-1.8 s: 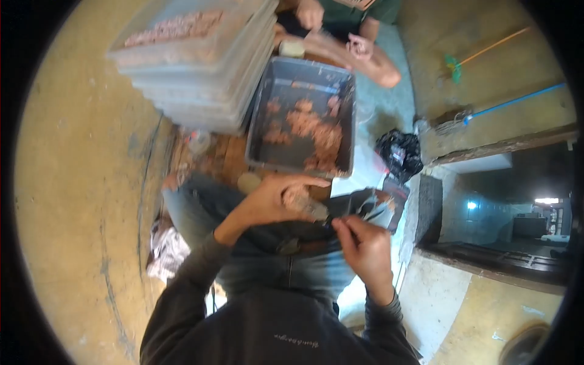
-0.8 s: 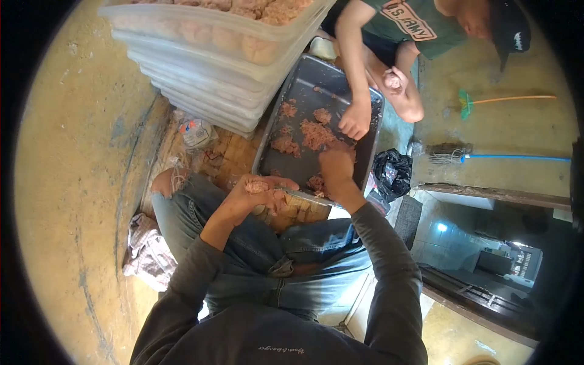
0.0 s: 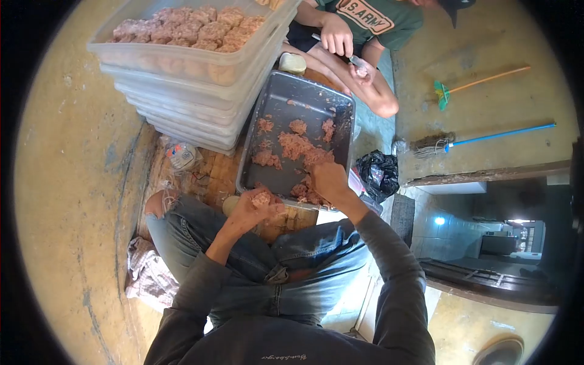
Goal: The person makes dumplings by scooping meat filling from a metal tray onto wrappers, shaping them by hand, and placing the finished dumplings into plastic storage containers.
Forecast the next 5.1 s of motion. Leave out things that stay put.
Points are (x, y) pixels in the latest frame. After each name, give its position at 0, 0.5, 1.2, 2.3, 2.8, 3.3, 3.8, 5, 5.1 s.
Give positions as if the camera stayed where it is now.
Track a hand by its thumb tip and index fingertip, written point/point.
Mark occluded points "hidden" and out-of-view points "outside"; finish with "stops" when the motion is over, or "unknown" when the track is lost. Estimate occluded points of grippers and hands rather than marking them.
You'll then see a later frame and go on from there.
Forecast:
metal fork with dark handle: hidden (320, 160) (301, 244) (313, 246) (321, 250) (360, 243) (321, 226) (325, 219) (328, 208)
meat-filled dumpling: (261, 198) (271, 205) (275, 229) (284, 240) (287, 232) (286, 212) outside hidden hidden
left hand: (281, 205)/(278, 204) (291, 214)/(286, 197) (295, 244)/(288, 231) (309, 253)/(308, 234) (308, 246)/(308, 230) (319, 219)/(308, 183) outside (172, 5)/outside (225, 176)/(245, 159)
right hand: (315, 177)/(318, 178) (329, 164)/(329, 160) (324, 254)/(312, 243) (333, 265)/(329, 254) (337, 263)/(335, 252) (368, 254)/(368, 237) (328, 239)/(325, 235) (333, 231)/(333, 229) (337, 216)/(337, 214)

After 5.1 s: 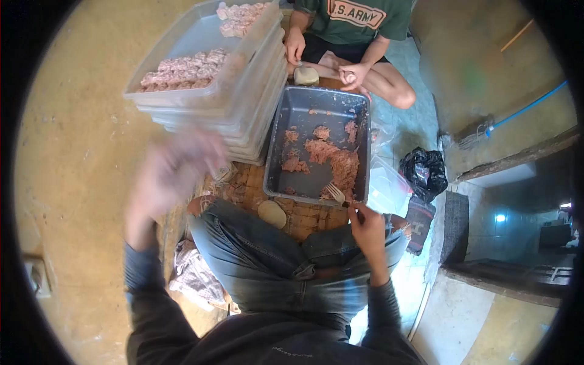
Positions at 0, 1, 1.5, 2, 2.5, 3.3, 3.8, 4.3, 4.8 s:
metal fork with dark handle: (342, 201) (297, 169) (327, 190) (326, 197) (326, 195) (320, 205) (311, 209) (318, 219) (334, 187)
round dumpling wrapper: hidden hidden (284, 213) (291, 205) (264, 202) (305, 194) (293, 197) (288, 205) (301, 194)
left hand: (211, 165)/(222, 152) (287, 224)/(288, 222) (267, 206)/(284, 200) (289, 197)/(291, 197) (272, 200)/(265, 196) (288, 187)/(299, 179) (275, 196)/(291, 184) (291, 207)/(293, 190) (298, 192)/(304, 181)
right hand: (352, 208)/(353, 207) (301, 168)/(303, 169) (337, 193)/(332, 196) (336, 203)/(331, 205) (335, 202)/(332, 202) (328, 214)/(328, 213) (322, 221)/(323, 220) (330, 233)/(333, 233) (346, 200)/(347, 202)

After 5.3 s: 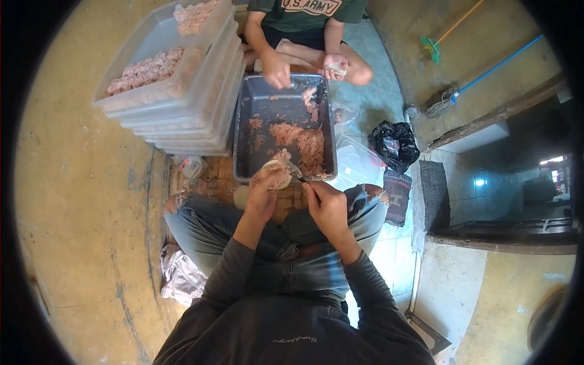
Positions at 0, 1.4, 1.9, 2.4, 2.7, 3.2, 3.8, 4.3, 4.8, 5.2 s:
metal fork with dark handle: (297, 176) (283, 188) (275, 193) (290, 201) (281, 208) (283, 211) (283, 217) (277, 221) (277, 222) (271, 224)
round dumpling wrapper: (275, 174) (258, 179) (262, 176) (230, 184) (229, 192) (240, 210) (250, 218) (233, 201) (245, 210) (235, 207)
left hand: (279, 174)/(281, 161) (248, 170)/(268, 158) (251, 168)/(271, 154) (249, 183)/(250, 157) (236, 190)/(230, 177) (259, 230)/(260, 193) (268, 243)/(271, 189) (258, 212)/(238, 188) (255, 217)/(258, 197) (264, 215)/(248, 200)
right hand: (310, 186)/(312, 186) (296, 193)/(301, 196) (285, 200)/(288, 204) (296, 219)/(301, 220) (283, 226)/(284, 226) (286, 229)/(283, 229) (293, 231)/(293, 229) (285, 236)/(287, 237) (292, 232)/(295, 234) (278, 238)/(280, 239)

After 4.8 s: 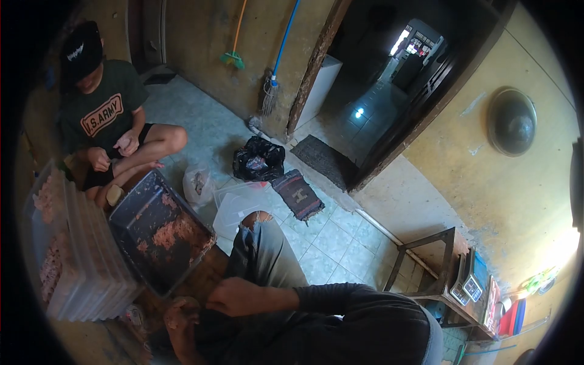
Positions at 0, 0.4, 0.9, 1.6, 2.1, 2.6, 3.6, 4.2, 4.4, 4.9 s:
metal fork with dark handle: (197, 308) (192, 314) (198, 308) (196, 308) (203, 292) (193, 284) (181, 286) (218, 247) (213, 248) (191, 296)
round dumpling wrapper: (177, 317) (165, 321) (180, 319) (180, 313) (168, 301) (174, 281) (170, 288) (156, 305) (152, 288) (176, 300)
left hand: (185, 316)/(178, 301) (185, 311)/(169, 310) (199, 320)/(186, 302) (189, 305)/(175, 291) (179, 293)/(167, 287) (188, 274)/(176, 268) (177, 286)/(167, 279) (167, 298)/(156, 288) (165, 286)/(150, 274) (188, 295)/(180, 295)
right hand: (211, 306)/(217, 305) (204, 319)/(209, 318) (212, 305)/(215, 302) (211, 306)/(208, 300) (223, 293)/(216, 288) (212, 285)/(202, 279) (195, 291)/(190, 284) (226, 266)/(224, 261) (225, 257)/(225, 256) (207, 295)/(214, 291)

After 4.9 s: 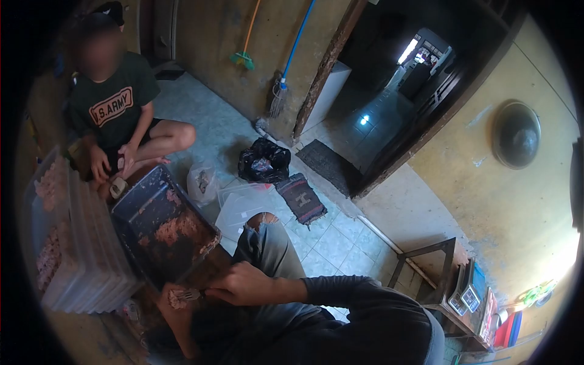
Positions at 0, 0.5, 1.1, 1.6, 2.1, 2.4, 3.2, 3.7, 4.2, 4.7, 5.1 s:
metal fork with dark handle: (194, 295) (199, 296) (208, 301) (207, 303) (202, 297) (203, 299) (205, 290) (208, 276) (203, 283) (212, 254) (206, 287)
round dumpling wrapper: (178, 297) (186, 299) (196, 307) (193, 310) (189, 302) (186, 304) (182, 290) (185, 282) (191, 288) (179, 295) (196, 294)
left hand: (191, 293)/(182, 293) (199, 298)/(190, 292) (212, 307)/(198, 303) (214, 310)/(203, 299) (209, 308)/(190, 291) (206, 302)/(190, 291) (198, 288)/(189, 285) (193, 274)/(186, 274) (196, 280)/(186, 281) (198, 288)/(189, 291) (216, 290)/(203, 288)
right hand: (211, 294)/(218, 290) (213, 295)/(219, 291) (218, 299)/(227, 294) (221, 301)/(226, 294) (220, 296)/(221, 289) (219, 300)/(232, 295) (220, 292)/(222, 287) (222, 277)/(224, 275) (212, 280)/(216, 282) (231, 254)/(219, 249) (220, 279)/(233, 280)

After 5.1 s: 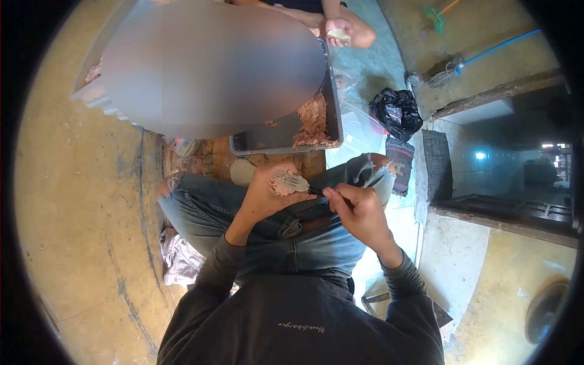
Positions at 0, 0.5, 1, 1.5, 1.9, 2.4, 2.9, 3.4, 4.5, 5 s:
metal fork with dark handle: (306, 187) (300, 192) (320, 197) (321, 190) (336, 179) (317, 182) (314, 181) (311, 181) (320, 180) (481, 133)
round dumpling wrapper: (283, 183) (273, 186) (277, 184) (288, 178) (285, 169) (189, 98) (131, 57) (103, 38) hidden hidden
left hand: (308, 196)/(296, 183) (302, 193)/(303, 168) (292, 190)/(295, 172) (300, 185)/(306, 156) (295, 193)/(302, 164) (159, 89)/(162, 71) (119, 10)/outside (98, 49)/(108, 39) (234, 186)/(237, 169) (254, 173)/(255, 168)
right hand: (329, 192)/(339, 203) (322, 197)/(334, 215) (337, 203)/(340, 208) (339, 198)/(341, 204) (357, 196)/(353, 202) (331, 188)/(330, 192) (331, 194)/(332, 200) (326, 186)/(331, 198) (330, 190)/(330, 189) (465, 154)/(464, 147)

